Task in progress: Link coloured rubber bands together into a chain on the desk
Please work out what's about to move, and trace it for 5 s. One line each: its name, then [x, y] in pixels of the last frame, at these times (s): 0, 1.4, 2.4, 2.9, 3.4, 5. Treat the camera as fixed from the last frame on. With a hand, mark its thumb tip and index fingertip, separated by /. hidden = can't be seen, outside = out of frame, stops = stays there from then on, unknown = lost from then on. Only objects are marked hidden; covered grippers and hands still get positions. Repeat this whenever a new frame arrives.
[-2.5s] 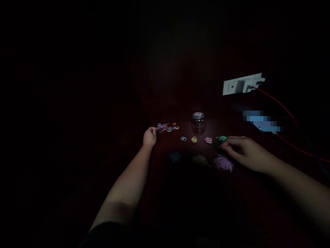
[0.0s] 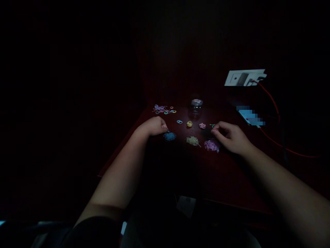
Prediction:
left hand: [166, 130]/[166, 132] [159, 114]/[158, 114] [157, 113]/[158, 112] [160, 111]/[161, 111] [162, 113]/[161, 110] [165, 113]/[166, 112]
right hand: [212, 131]/[214, 133] [169, 111]/[170, 110] [164, 109]/[165, 109] [162, 112]/[164, 111] [164, 110]/[164, 111] [165, 111]/[163, 112]

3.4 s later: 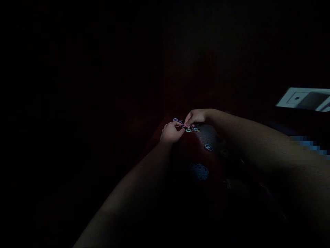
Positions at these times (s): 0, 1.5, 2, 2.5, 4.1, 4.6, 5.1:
small tangle of thin rubber bands: [184, 127] [189, 130] [186, 130] [184, 128] [186, 132] [222, 153] [257, 180]
left hand: [183, 130]/[182, 127] [189, 131]/[189, 130] [189, 131]/[187, 130] [185, 127]/[185, 127] [184, 138]/[188, 131] [221, 156]/[222, 148] [250, 183]/[257, 179]

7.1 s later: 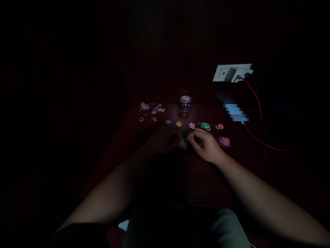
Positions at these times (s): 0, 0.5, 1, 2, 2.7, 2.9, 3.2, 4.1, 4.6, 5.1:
purple rubber band: [154, 120] [154, 120] [154, 120] [156, 120] [186, 129] [188, 132] [189, 132] stops
left hand: [180, 140]/[180, 139] [178, 141]/[180, 141] [146, 122]/[147, 120] [157, 120]/[157, 120] [186, 128]/[188, 129] [189, 131]/[189, 134] [189, 131]/[189, 134] [190, 132]/[190, 130] [191, 135]/[190, 126] [190, 132]/[190, 131]
right hand: [190, 139]/[189, 142] [193, 136]/[192, 138] [192, 137]/[191, 139] [191, 138]/[191, 141] [190, 137]/[188, 126] [190, 136]/[187, 129] [192, 133]/[189, 134] [194, 132]/[191, 133] stops

